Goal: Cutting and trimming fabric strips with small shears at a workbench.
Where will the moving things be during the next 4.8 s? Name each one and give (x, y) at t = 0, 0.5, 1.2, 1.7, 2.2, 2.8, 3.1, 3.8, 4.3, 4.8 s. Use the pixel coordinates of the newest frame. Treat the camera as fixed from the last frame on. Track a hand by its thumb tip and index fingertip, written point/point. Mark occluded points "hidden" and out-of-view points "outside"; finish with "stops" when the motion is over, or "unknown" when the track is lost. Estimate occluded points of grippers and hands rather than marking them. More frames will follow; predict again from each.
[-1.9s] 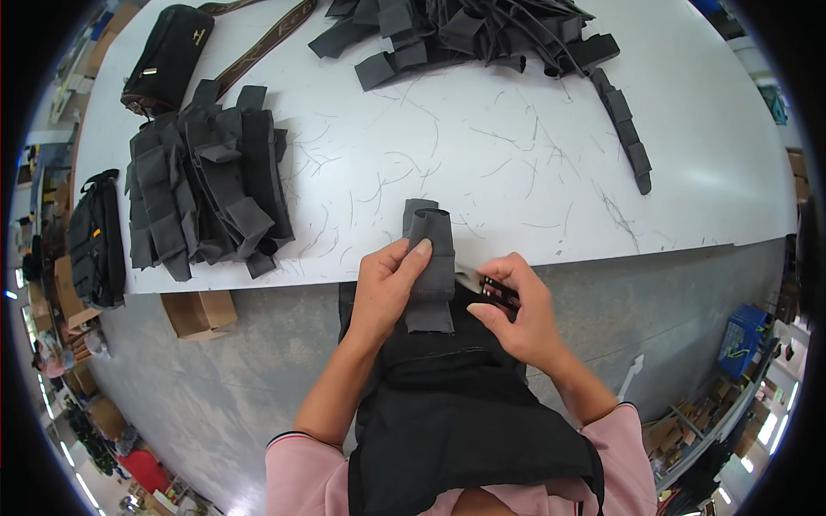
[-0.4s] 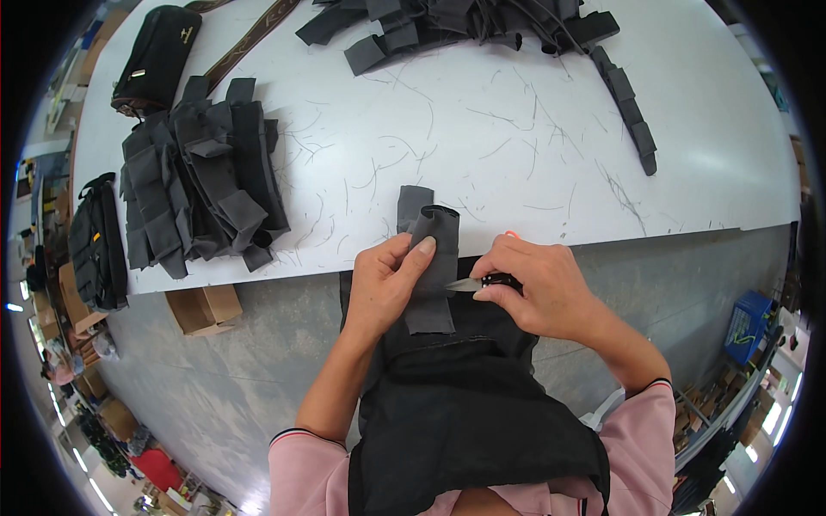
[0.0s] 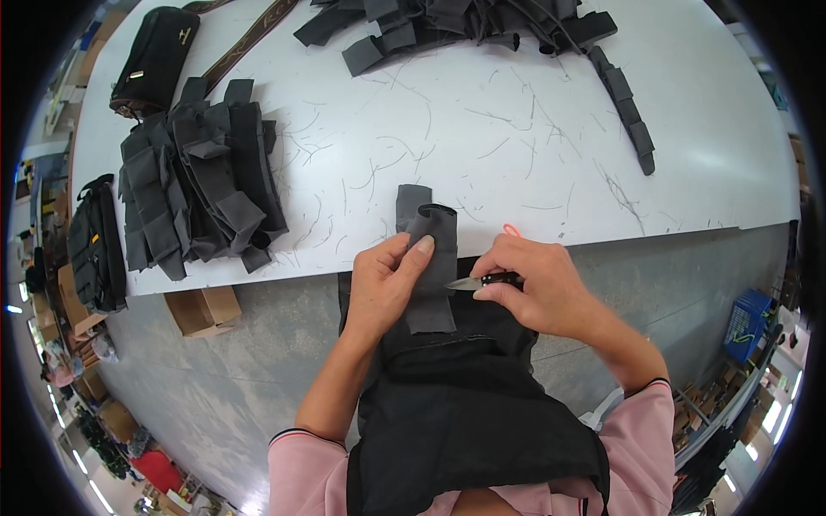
small black thread snips with orange cord: (483, 281) (478, 285) (490, 280) (474, 259) (480, 257) (491, 247) (494, 268) (504, 275) (461, 282) (481, 285)
dark gray sewn fabric strip: (432, 261) (431, 259) (427, 254) (425, 237) (426, 242) (434, 246) (426, 242) (432, 246) (431, 257) (435, 258)
left hand: (427, 241)/(423, 267) (424, 238)/(426, 260) (418, 238)/(413, 260) (421, 240)/(419, 244) (419, 238)/(413, 260) (423, 235)/(421, 261) (414, 231)/(410, 263) (419, 230)/(419, 260) (422, 229)/(434, 246) (427, 231)/(437, 249)
right hand: (482, 290)/(485, 275) (478, 292)/(484, 274) (481, 289)/(493, 269) (455, 262)/(462, 250) (455, 263)/(461, 252) (466, 264)/(474, 258) (483, 275)/(494, 254) (494, 284)/(498, 262) (480, 291)/(472, 276) (485, 297)/(491, 276)

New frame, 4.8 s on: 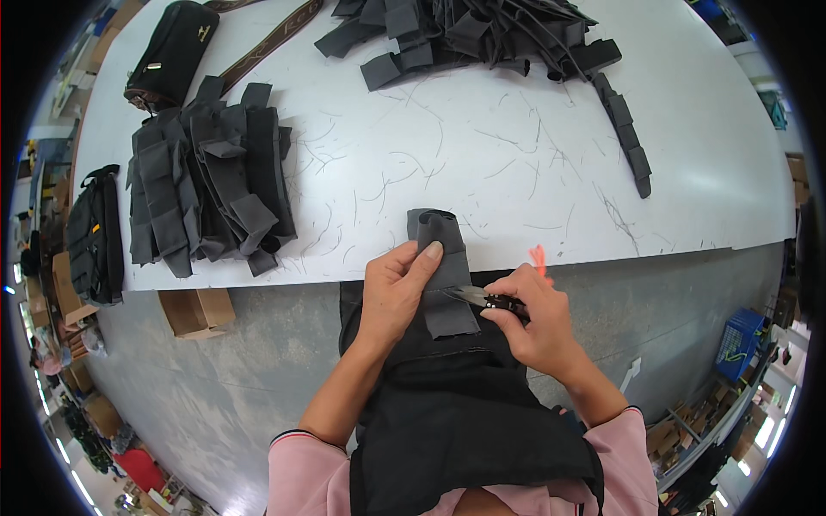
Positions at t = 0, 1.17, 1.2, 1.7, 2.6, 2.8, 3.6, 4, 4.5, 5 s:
small black thread snips with orange cord: (485, 298) (628, 175) (636, 170) (648, 157) (487, 209) (480, 218) (483, 273) (473, 272) (478, 288) (458, 306)
dark gray sewn fabric strip: (444, 271) (179, 174) stops
dark gray sewn fabric strip: (626, 133) (626, 133) (626, 133) (634, 123) (449, 214) (443, 206) (432, 292) (436, 295) (425, 314) (418, 329)
left hand: (436, 244)/(444, 263) (157, 220)/(202, 231) (168, 199)/(187, 215) (265, 170)/(271, 160) (461, 252)/(453, 208) (416, 235)/(421, 204) (424, 234)/(436, 261) (429, 237)/(440, 267) (433, 250)/(441, 279) (446, 263)/(452, 294)
right hand: (488, 310)/(495, 290) (606, 177)/(603, 173) (619, 170)/(620, 164) (636, 160)/(647, 160) (460, 232)/(464, 202) (472, 223)/(472, 194) (483, 284)/(485, 252) (478, 285)/(478, 258) (488, 292)/(481, 274) (488, 308)/(468, 304)

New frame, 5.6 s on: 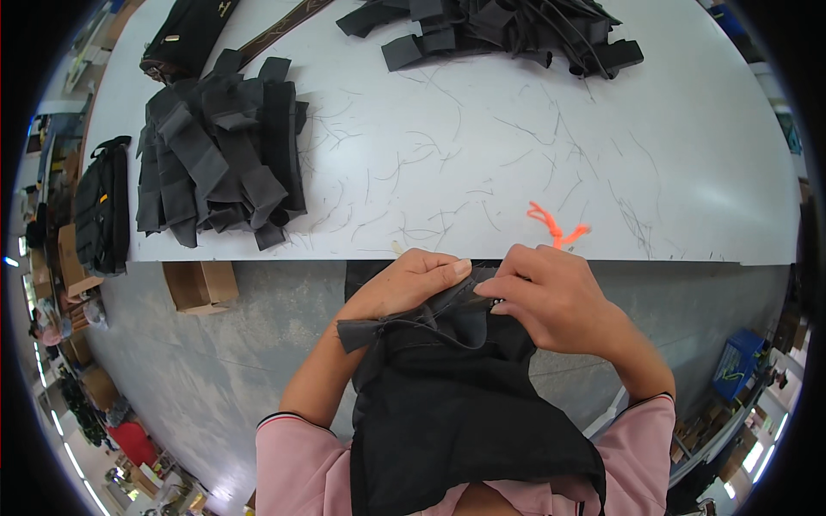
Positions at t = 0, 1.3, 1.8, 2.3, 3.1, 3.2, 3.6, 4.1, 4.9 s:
small black thread snips with orange cord: (490, 302) (524, 275) (489, 279) (485, 275) (473, 288) (479, 288) (463, 297) (469, 298) (465, 273)
dark gray sewn fabric strip: (432, 313) (482, 242) (446, 228) (445, 223) (427, 207) (424, 209) (427, 214) (431, 219) (436, 223)
left hand: (468, 262)/(468, 291) (458, 293)/(464, 247) (457, 270)/(442, 231) (456, 269)/(439, 229) (405, 206)/(450, 206) (395, 201)/(447, 198) (393, 207)/(446, 202) (398, 208)/(449, 205) (410, 227)/(442, 216)
right hand: (504, 305)/(495, 293) (504, 269)/(498, 257) (499, 296)/(498, 265) (500, 289)/(491, 266) (458, 295)/(470, 272) (467, 294)/(479, 273) (465, 304)/(468, 285) (471, 308)/(477, 289) (471, 281)/(475, 267)

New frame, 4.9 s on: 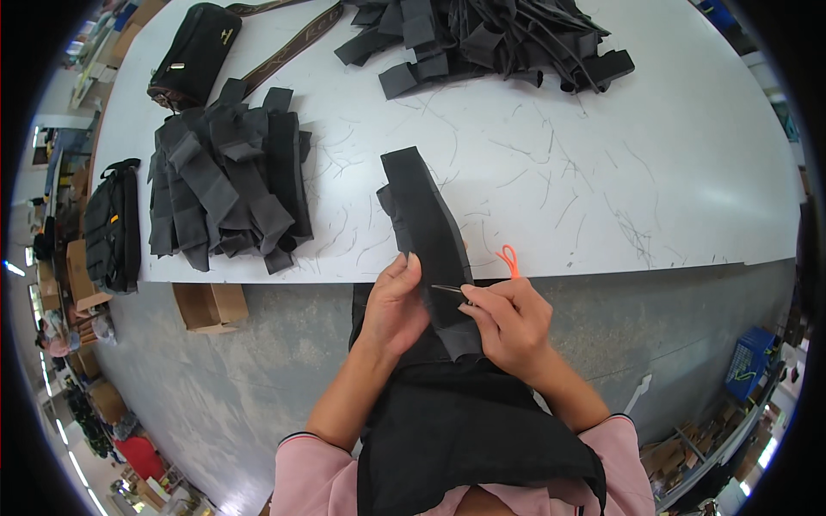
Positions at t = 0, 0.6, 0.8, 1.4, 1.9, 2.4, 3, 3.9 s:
small black thread snips with orange cord: (462, 294) (492, 292) (491, 292) (490, 301) (488, 311) stops
dark gray sewn fabric strip: (434, 248) (435, 252) (436, 252) (437, 265) (438, 267) (437, 272) (437, 272) (423, 261)
left hand: (409, 252)/(439, 240) (411, 248)/(442, 238) (411, 249)/(442, 244) (419, 253)/(445, 251) (422, 255)/(447, 254) (420, 260)/(442, 260) (414, 261)/(436, 264) (423, 268)/(458, 261)
right hand: (468, 301)/(471, 288) (489, 297)/(498, 280) (489, 299)/(498, 282) (487, 306)/(494, 290) (489, 318)/(498, 302) (486, 315)/(493, 298) (484, 322)/(493, 304) (472, 321)/(478, 301)

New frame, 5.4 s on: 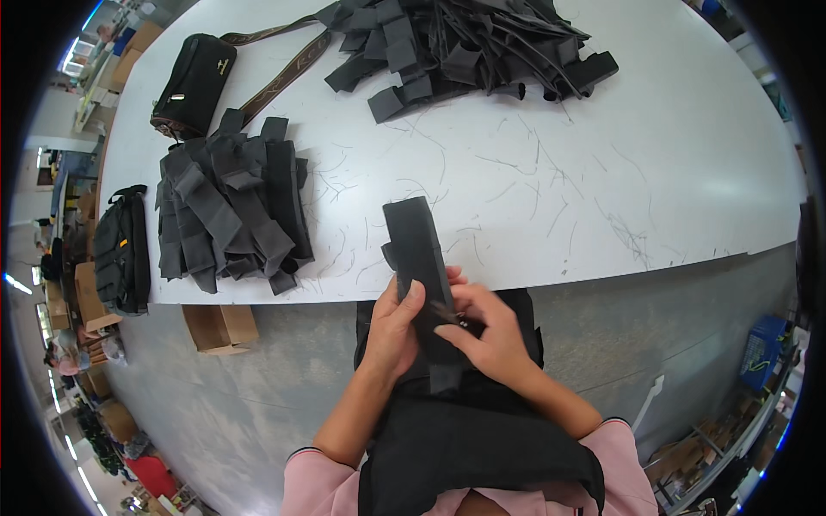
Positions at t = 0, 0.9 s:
small black thread snips with orange cord: (457, 319) (490, 279)
left hand: (412, 277)/(431, 262) (430, 283)/(442, 278)
right hand: (444, 324)/(452, 296) (491, 285)/(492, 267)

